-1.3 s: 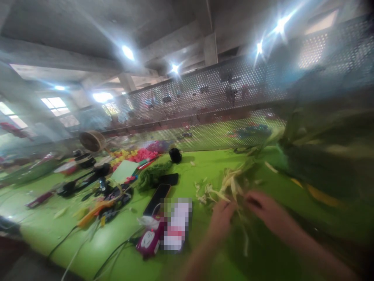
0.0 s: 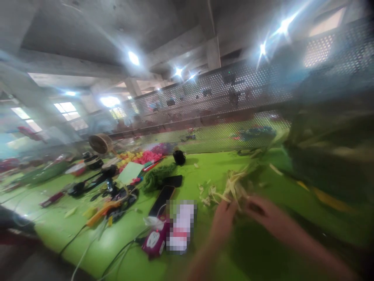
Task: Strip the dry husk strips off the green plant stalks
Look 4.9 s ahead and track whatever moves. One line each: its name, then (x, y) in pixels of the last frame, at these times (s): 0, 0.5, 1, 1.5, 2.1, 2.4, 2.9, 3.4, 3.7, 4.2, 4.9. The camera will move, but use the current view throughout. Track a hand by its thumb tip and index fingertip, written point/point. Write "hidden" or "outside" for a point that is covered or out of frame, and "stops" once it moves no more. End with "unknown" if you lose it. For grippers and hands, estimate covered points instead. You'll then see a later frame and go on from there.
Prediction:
green stalk with pale husk strips: (237, 197) (245, 202) (240, 198) (241, 203) (238, 196) (239, 197) (240, 199) (240, 201) (239, 201) (242, 203) (243, 204)
left hand: (239, 202)/(241, 206) (252, 214)/(254, 219) (242, 207)/(242, 209) (254, 223)/(258, 225) (235, 199)/(237, 202) (240, 202)/(241, 205) (243, 207)/(242, 204) (245, 208)/(245, 209) (244, 209)/(242, 211) (246, 213)/(249, 218) (248, 216)/(251, 218)
right hand: (245, 209)/(245, 211) (251, 202)/(250, 206) (249, 207)/(248, 209) (248, 213)/(246, 220) (247, 204)/(246, 207) (249, 204)/(248, 208) (247, 210)/(244, 208) (247, 208)/(247, 214) (248, 212)/(246, 216) (249, 210)/(247, 214) (248, 207)/(248, 212)

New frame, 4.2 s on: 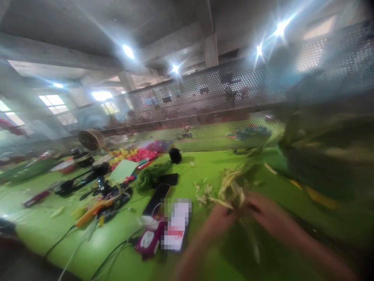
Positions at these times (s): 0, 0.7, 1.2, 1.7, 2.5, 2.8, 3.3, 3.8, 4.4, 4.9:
green stalk with pale husk strips: (238, 201) (239, 202) (243, 208) (234, 198) (235, 198) (233, 197) (233, 198) (230, 196) (237, 197) (235, 195)
left hand: (242, 211)/(244, 216) (243, 214)/(247, 216) (244, 214)/(245, 224) (233, 200)/(236, 204) (239, 210)/(237, 217) (234, 199)/(234, 204) (236, 204)/(238, 203) (227, 195)/(227, 203) unknown
right hand: (245, 208)/(242, 212) (244, 205)/(244, 210) (247, 200)/(250, 208) (241, 205)/(244, 213) (236, 228)/(229, 229) (243, 210)/(238, 209) (242, 203)/(241, 204) (241, 209)/(236, 199) (246, 202)/(244, 204) (245, 203)/(244, 200)

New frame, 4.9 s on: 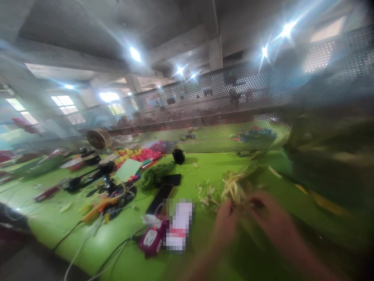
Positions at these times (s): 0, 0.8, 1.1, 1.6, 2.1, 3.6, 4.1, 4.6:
left hand: (242, 205)/(244, 206) (241, 214)/(246, 216) (247, 220)/(250, 221) (244, 217)/(251, 219) (246, 217)/(253, 220) (244, 225)/(248, 223) (250, 219)/(252, 217) (248, 221)/(247, 220)
right hand: (248, 205)/(247, 203) (244, 213)/(241, 215) (244, 209)/(246, 212) (246, 203)/(245, 202) (246, 207)/(246, 208) (249, 217)/(241, 219) (247, 215)/(239, 209) (246, 216)/(240, 217)

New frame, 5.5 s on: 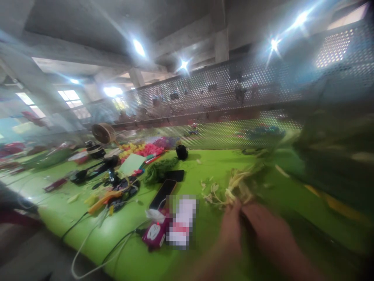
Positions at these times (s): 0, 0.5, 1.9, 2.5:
green stalk with pale husk strips: (240, 199) (238, 198) (247, 223) (252, 223)
left hand: (236, 200)/(239, 200) (239, 201)/(240, 201) (247, 218)/(254, 228) (258, 233)/(258, 233)
right hand: (253, 217)/(241, 214) (254, 216)/(243, 211) (262, 234)/(260, 236) (266, 231)/(266, 229)

